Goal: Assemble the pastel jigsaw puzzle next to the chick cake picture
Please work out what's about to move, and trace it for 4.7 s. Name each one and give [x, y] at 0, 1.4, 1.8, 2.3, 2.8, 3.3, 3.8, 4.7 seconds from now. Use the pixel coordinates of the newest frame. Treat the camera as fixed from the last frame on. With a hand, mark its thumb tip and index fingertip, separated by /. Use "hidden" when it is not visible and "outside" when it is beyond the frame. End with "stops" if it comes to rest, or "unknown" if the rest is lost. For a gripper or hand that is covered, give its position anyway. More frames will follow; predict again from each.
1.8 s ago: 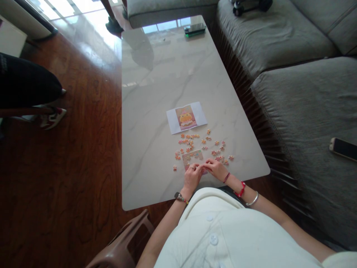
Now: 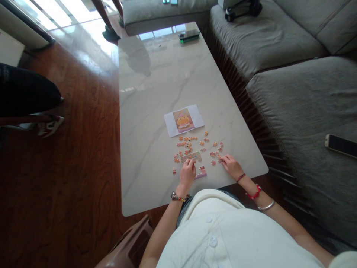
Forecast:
pastel pink jigsaw piece: [220, 159] [208, 161] [201, 164] [202, 163] [202, 165] [202, 164] [202, 165] hidden
left hand: [193, 165]/[196, 164] [193, 163]/[195, 161] [200, 176]/[204, 169] [200, 175]/[204, 169] [199, 175]/[203, 168] stops
right hand: [222, 163]/[219, 161] [208, 162]/[207, 160] [203, 164]/[201, 165] [203, 163]/[202, 165] [205, 170]/[202, 168] [206, 174]/[201, 169] [209, 172]/[203, 168] [201, 159]/[198, 160]

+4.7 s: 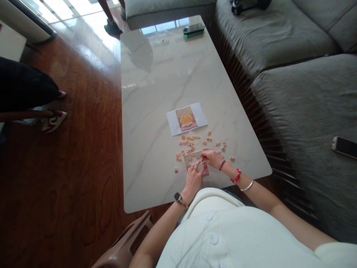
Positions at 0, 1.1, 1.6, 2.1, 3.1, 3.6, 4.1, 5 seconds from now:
pink and cream jigsaw piece: [202, 157] [207, 163] [206, 164] [206, 165] [211, 160] [206, 165] [207, 165] [209, 162]
left hand: [201, 173]/[205, 166] [202, 177]/[207, 169] [203, 178]/[208, 171] [205, 179]/[208, 171] [205, 180]/[209, 172] [205, 179]/[208, 172] [206, 176]/[208, 172] [208, 178]/[209, 171]
right hand: [204, 159]/[201, 159] [208, 166]/[206, 165] [207, 166]/[206, 165] [208, 167]/[206, 168] [211, 161]/[210, 161] [207, 165]/[206, 167] [207, 166]/[207, 167] [210, 163]/[210, 165]

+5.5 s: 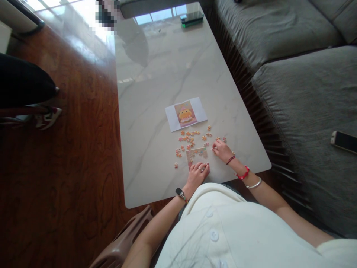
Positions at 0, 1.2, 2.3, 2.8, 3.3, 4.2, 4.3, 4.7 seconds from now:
right hand: [213, 149]/[213, 149] [206, 160]/[202, 161] [213, 169]/[206, 166] [211, 170]/[205, 166] [209, 165]/[205, 161] [210, 161]/[207, 159] [210, 164]/[208, 163] [210, 165]/[209, 166]

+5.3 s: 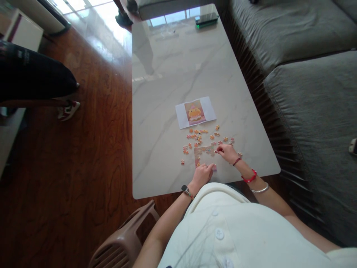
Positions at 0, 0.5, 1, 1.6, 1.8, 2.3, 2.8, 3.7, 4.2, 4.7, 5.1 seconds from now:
small pink jigsaw piece: [182, 162] [181, 160] [207, 157] [213, 160] [214, 162] [214, 162] [215, 162] [221, 144] stops
pink patterned jigsaw piece: [216, 151] [224, 152] hidden hidden hidden hidden hidden hidden hidden hidden hidden
pink and orange jigsaw piece: hidden hidden hidden hidden hidden hidden hidden hidden [223, 151] [218, 161] [213, 162]
left hand: [211, 171]/[215, 166] [183, 161]/[182, 159] [206, 156]/[204, 156] [210, 168]/[214, 163] [211, 173]/[215, 169] stops
right hand: [220, 151]/[218, 152] [226, 154]/[224, 150] [212, 162]/[209, 158] [216, 161]/[213, 161] [216, 162]/[213, 162] [216, 162]/[213, 162] [216, 162]/[213, 164] [219, 147]/[219, 148] [224, 153]/[222, 152] [219, 162]/[219, 162] [214, 162]/[213, 164]

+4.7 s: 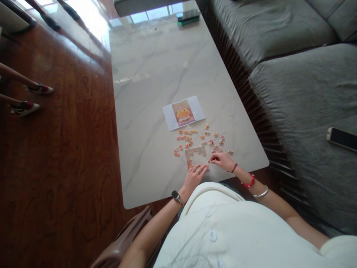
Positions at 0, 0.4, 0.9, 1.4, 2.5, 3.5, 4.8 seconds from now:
left hand: [204, 176]/[208, 168] [203, 176]/[208, 169] [204, 176]/[208, 170] [204, 176]/[208, 170] [198, 173]/[199, 163] [178, 124]/[169, 113] [199, 154]/[203, 149]
right hand: [211, 162]/[211, 162] [207, 162]/[206, 164] [206, 162]/[206, 163] [207, 164]/[206, 165] [208, 171]/[204, 163] [197, 116]/[198, 121] [210, 141]/[210, 141]

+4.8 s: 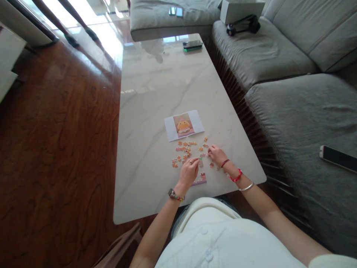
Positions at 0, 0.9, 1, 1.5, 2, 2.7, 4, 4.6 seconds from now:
pale peach jigsaw piece: [209, 151] [210, 154] [210, 153] [209, 150] [199, 165] [197, 167] [200, 170] [201, 170]
left hand: [197, 166]/[201, 161] [194, 172]/[198, 167] [197, 175]/[201, 170] [200, 175]/[203, 166] [200, 179]/[197, 164] [198, 187]/[201, 179] [192, 176]/[193, 169] [200, 182]/[197, 168]
right hand: [209, 154]/[208, 154] [210, 156]/[210, 155] [210, 155]/[210, 154] [209, 151]/[210, 152] [203, 169]/[200, 170] [201, 171]/[199, 173] stops

